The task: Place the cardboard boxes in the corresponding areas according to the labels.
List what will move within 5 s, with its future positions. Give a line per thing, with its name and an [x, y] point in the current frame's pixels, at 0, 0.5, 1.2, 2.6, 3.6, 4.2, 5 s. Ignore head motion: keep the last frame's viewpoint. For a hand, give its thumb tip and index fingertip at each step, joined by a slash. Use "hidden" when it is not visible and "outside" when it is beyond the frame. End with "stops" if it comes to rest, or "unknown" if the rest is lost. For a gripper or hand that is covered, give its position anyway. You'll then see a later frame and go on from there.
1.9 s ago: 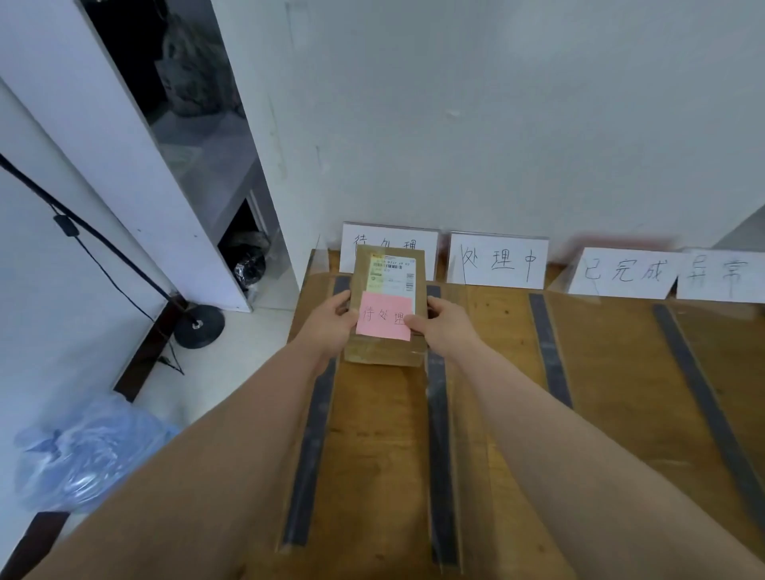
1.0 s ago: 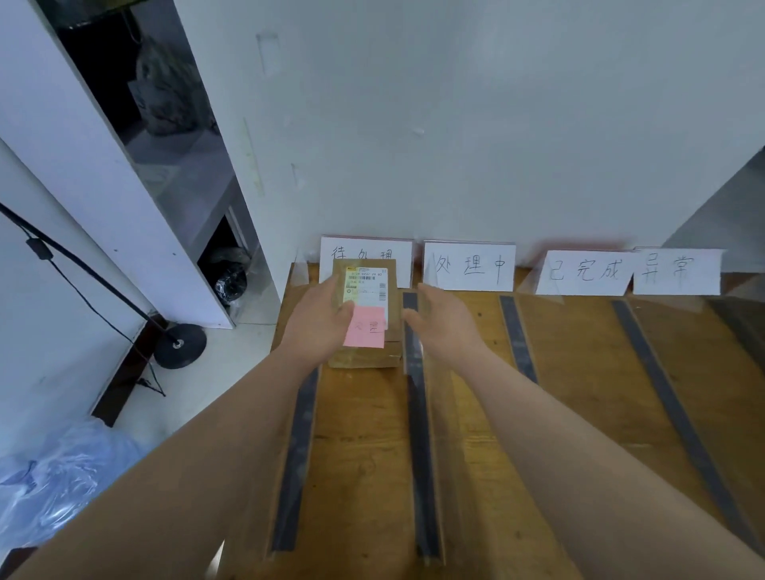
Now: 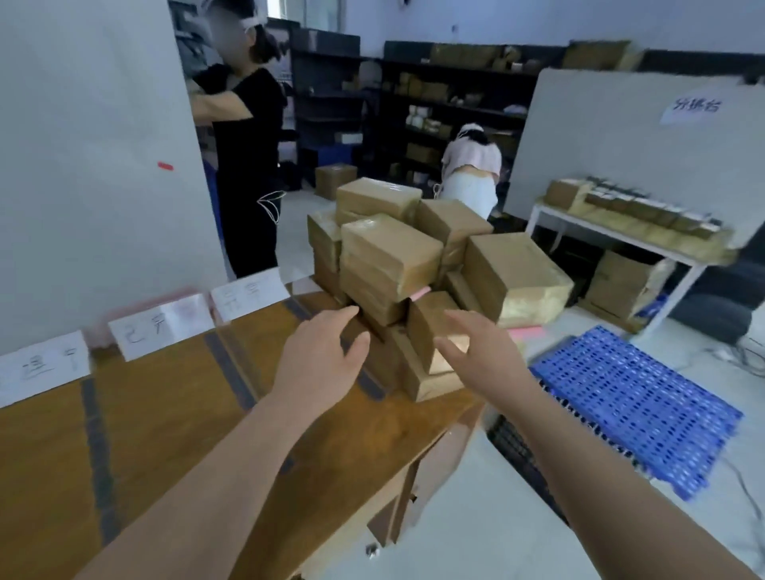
cardboard box with pink note and scribbled label: [516, 277] [516, 277] [523, 242] [227, 384] outside outside outside
left hand: [368, 328]/[357, 299] [500, 268]/[482, 252] [564, 235]/[482, 238] [183, 410]/[215, 409] outside outside outside
right hand: [436, 336]/[444, 308] [566, 276]/[570, 270] [557, 258]/[553, 248] [261, 359]/[256, 360] outside outside outside

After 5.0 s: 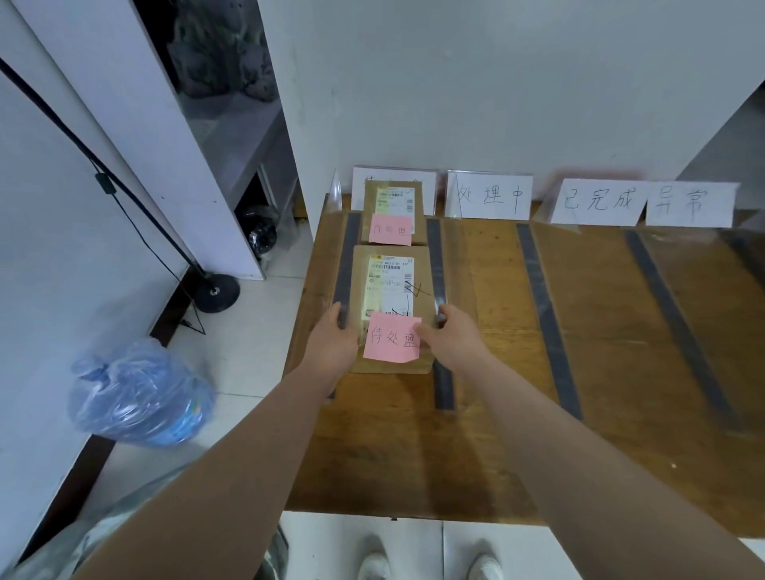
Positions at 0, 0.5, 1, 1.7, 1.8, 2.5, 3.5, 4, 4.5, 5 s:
left hand: [360, 319]/[345, 297] [488, 260]/[485, 223] outside outside outside outside outside outside outside outside
right hand: [416, 325]/[425, 310] [570, 288]/[579, 251] outside outside outside outside outside outside outside outside

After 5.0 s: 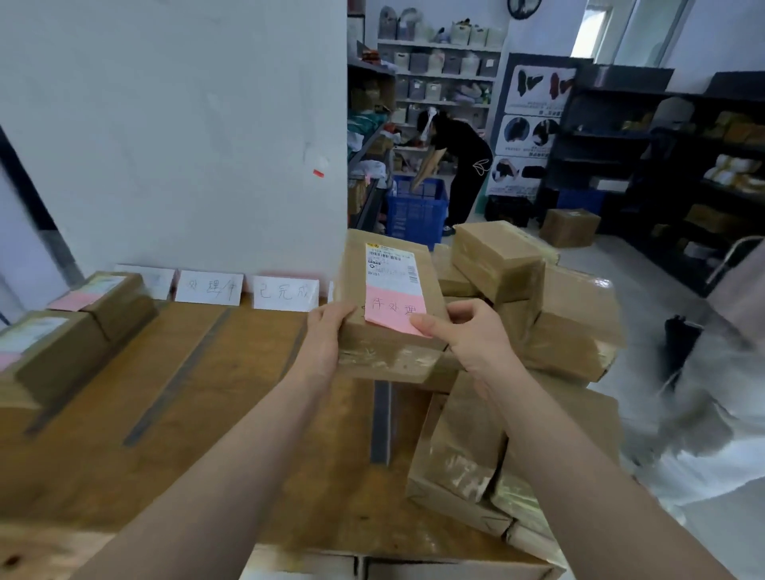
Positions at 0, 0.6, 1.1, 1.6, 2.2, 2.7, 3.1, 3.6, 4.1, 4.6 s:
large cardboard box with pink note: [390, 306] [72, 331] outside outside outside outside outside stops
left hand: [358, 290]/[357, 303] outside/[4, 340] outside outside outside outside outside outside [185, 371]/[223, 332] [441, 311]/[449, 283]
right hand: [409, 315]/[440, 304] [44, 332]/[80, 312] outside outside outside outside outside outside [251, 447]/[308, 415] [536, 379]/[579, 354]

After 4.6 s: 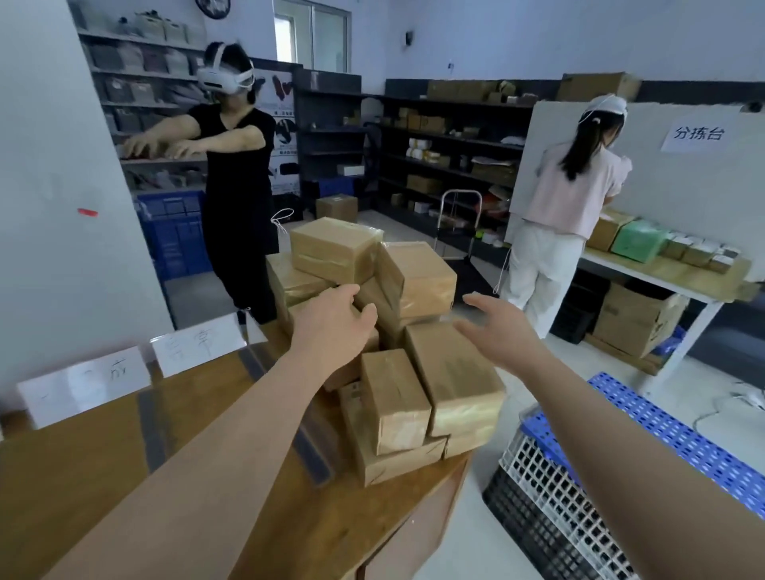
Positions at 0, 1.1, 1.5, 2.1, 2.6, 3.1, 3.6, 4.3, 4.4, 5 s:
small cardboard box with green note: [415, 277] [417, 284] [413, 286] [399, 288] [354, 315] [139, 433] outside outside outside outside
left hand: [371, 301]/[357, 278] [429, 270]/[409, 278] [445, 267]/[383, 298] [378, 304]/[395, 298] [361, 298]/[330, 307] [97, 457]/[28, 480] outside outside outside outside
right hand: [455, 319]/[464, 292] [459, 272]/[446, 269] [452, 275]/[439, 278] [439, 281]/[425, 285] [385, 303]/[371, 304] [183, 405]/[171, 400] outside outside outside outside

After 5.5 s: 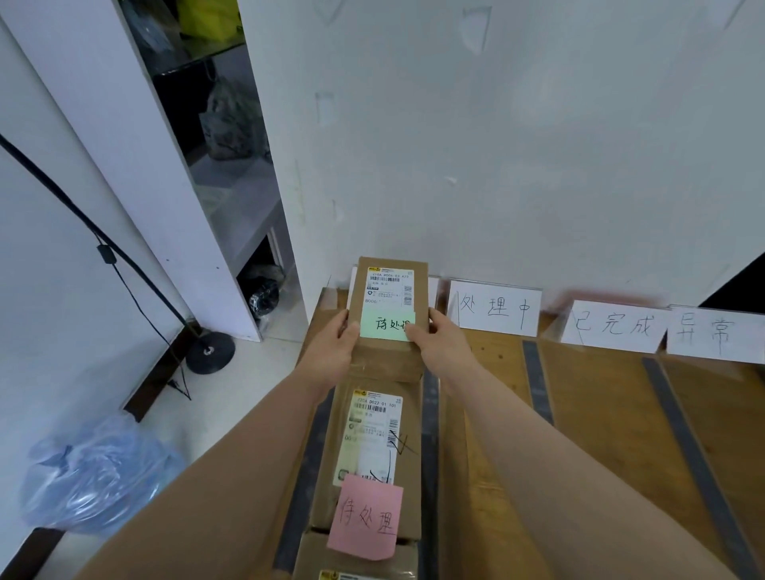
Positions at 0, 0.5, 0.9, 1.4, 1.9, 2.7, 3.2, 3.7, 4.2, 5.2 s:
left hand: [360, 319]/[371, 310] [405, 336]/[401, 310] [707, 493]/[682, 424] outside outside outside unknown
right hand: [409, 323]/[413, 308] [485, 350]/[492, 319] outside outside unknown

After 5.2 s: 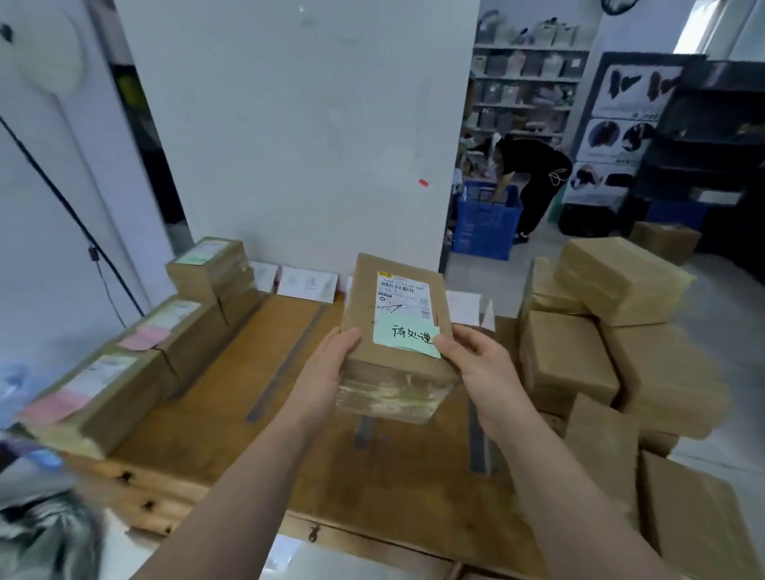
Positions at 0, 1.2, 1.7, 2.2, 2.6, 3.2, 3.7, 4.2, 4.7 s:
cardboard box with green note and scribbled label: [397, 335] [136, 289] [126, 292] [131, 289] [125, 291] [125, 291] hidden hidden hidden
narrow taped cardboard box: [600, 460] [600, 460] [600, 460] [600, 460] [600, 460] [600, 460] [600, 460] [600, 460] [583, 448]
left hand: [358, 323]/[360, 327] [107, 282]/[120, 290] [105, 284]/[115, 284] [110, 289]/[126, 289] [111, 270]/[125, 264] [231, 307]/[253, 289] [422, 421]/[441, 388] [552, 435]/[553, 402] [591, 452]/[571, 401]
right hand: [437, 336]/[439, 320] [165, 284]/[175, 277] [148, 296]/[167, 289] [148, 299]/[168, 291] [153, 281]/[178, 270] [269, 333]/[298, 320] [486, 493]/[525, 478] [630, 501]/[647, 493] [634, 496]/[618, 478]

